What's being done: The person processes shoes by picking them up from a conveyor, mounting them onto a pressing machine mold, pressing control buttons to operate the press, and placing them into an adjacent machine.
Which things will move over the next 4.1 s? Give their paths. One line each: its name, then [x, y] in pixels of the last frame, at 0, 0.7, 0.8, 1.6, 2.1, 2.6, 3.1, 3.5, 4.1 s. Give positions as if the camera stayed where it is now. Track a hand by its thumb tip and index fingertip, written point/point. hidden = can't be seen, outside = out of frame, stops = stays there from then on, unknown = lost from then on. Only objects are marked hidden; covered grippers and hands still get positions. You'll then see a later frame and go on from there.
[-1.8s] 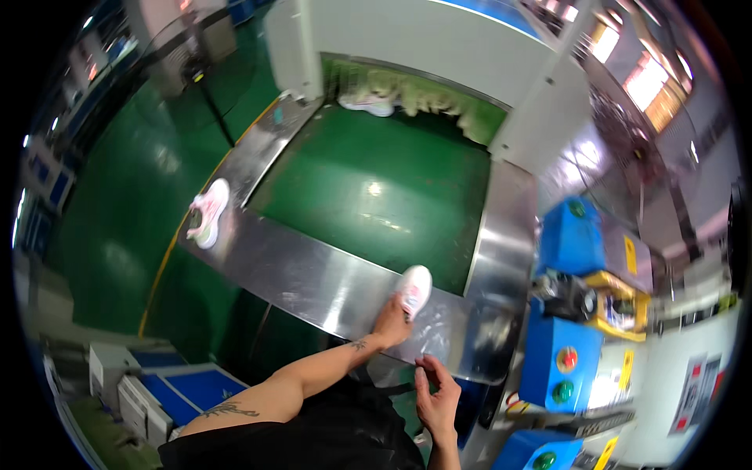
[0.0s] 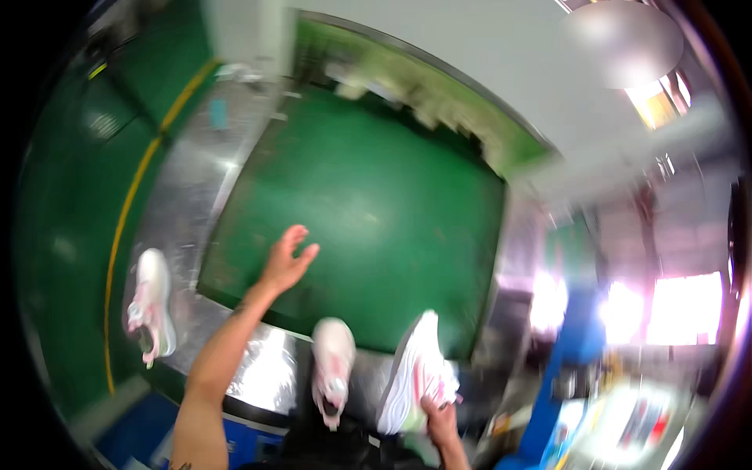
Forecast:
white and pink sneaker: [417, 376] outside outside outside outside outside outside outside outside
white and pink sneaker: hidden outside outside outside outside outside outside [464, 461] [414, 387]
left hand: [310, 257]/[299, 232] outside/[477, 457] outside outside outside outside/[536, 464] outside outside/[456, 466] [411, 408]/[414, 377]
right hand: [415, 396]/[420, 383] outside outside outside outside outside outside [527, 466]/outside outside

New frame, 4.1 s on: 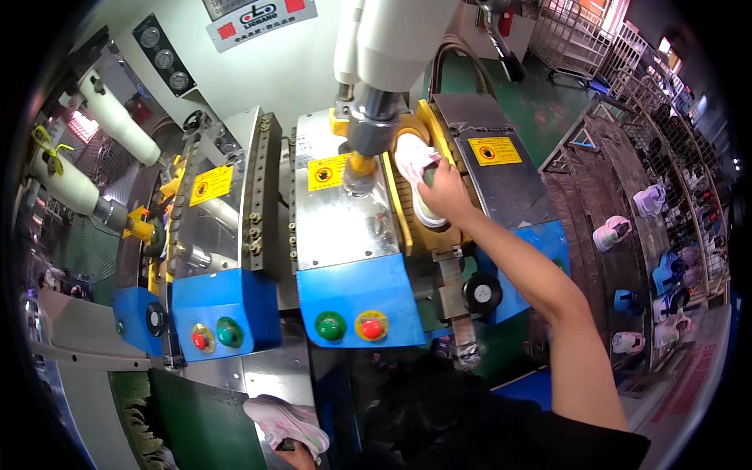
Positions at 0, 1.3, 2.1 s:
white and pink sneaker: [419, 176] [455, 168] hidden
white and pink sneaker: [288, 425] [288, 430] outside
left hand: [299, 438]/[274, 434] [286, 448]/[287, 447] outside
right hand: [420, 183]/[442, 160] [305, 454]/[305, 421] outside

